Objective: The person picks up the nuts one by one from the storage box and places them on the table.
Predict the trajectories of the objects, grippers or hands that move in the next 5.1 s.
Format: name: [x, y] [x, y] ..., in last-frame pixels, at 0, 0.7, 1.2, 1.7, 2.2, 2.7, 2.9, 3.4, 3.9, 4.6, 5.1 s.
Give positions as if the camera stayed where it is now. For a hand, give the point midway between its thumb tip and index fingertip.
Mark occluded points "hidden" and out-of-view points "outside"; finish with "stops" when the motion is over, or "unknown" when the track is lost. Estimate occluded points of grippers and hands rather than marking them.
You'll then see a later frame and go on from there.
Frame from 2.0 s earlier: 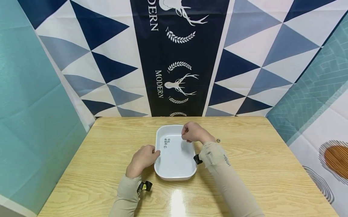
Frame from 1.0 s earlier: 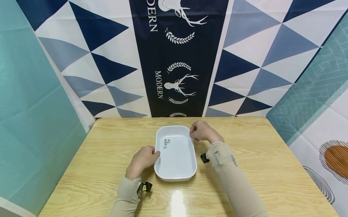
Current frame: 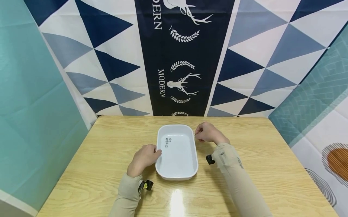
small silver hex nut: [195, 135] [203, 137] [207, 141] [210, 144] hidden hidden hidden hidden hidden hidden hidden
right hand: [202, 137] [210, 138] [214, 140] [217, 142] [219, 142] [221, 142] [221, 142] [223, 142] [223, 142] [217, 136] [212, 134]

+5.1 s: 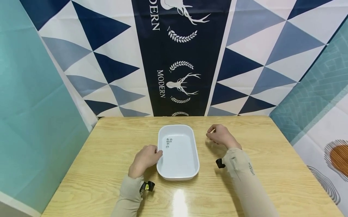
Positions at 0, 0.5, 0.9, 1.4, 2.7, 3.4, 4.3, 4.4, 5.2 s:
right hand: [213, 134] [207, 132] [203, 130] [197, 131] [186, 132] [180, 137] [177, 144] stops

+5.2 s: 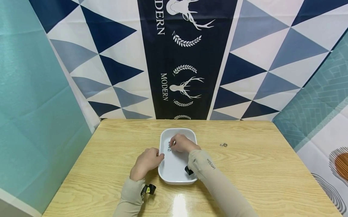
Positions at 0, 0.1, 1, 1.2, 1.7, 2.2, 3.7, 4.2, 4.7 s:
small silver hex nut: [170, 147] [170, 147] hidden hidden hidden hidden hidden [175, 148] [177, 143]
right hand: [177, 149] [177, 149] [175, 152] [175, 152] [177, 152] [178, 151] [182, 151] [183, 148] [185, 143]

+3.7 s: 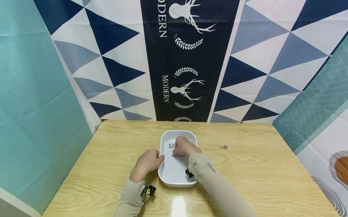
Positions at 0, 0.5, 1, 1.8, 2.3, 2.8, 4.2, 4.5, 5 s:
small silver hex nut: hidden [175, 150] [178, 145] [183, 142] [187, 141] [190, 140] [196, 141] [197, 141] [199, 142]
right hand: [182, 153] [183, 150] [185, 145] [191, 142] [194, 140] [197, 138] [203, 139] [203, 140] [206, 140]

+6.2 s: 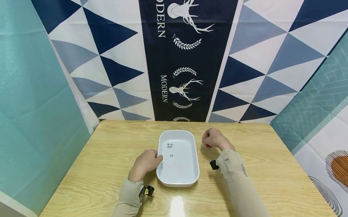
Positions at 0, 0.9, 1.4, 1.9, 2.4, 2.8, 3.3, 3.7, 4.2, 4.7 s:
right hand: [210, 142] [214, 143] [219, 144] [223, 145] [228, 145] [225, 147] [224, 148] [223, 147] [222, 140] [213, 136]

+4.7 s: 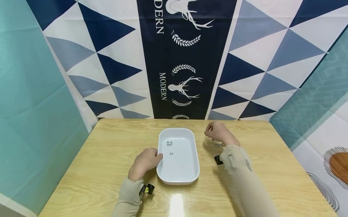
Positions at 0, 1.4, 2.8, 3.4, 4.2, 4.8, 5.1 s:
right hand: [212, 133] [184, 138] [178, 153] [178, 155] [179, 153] [179, 151] [181, 150]

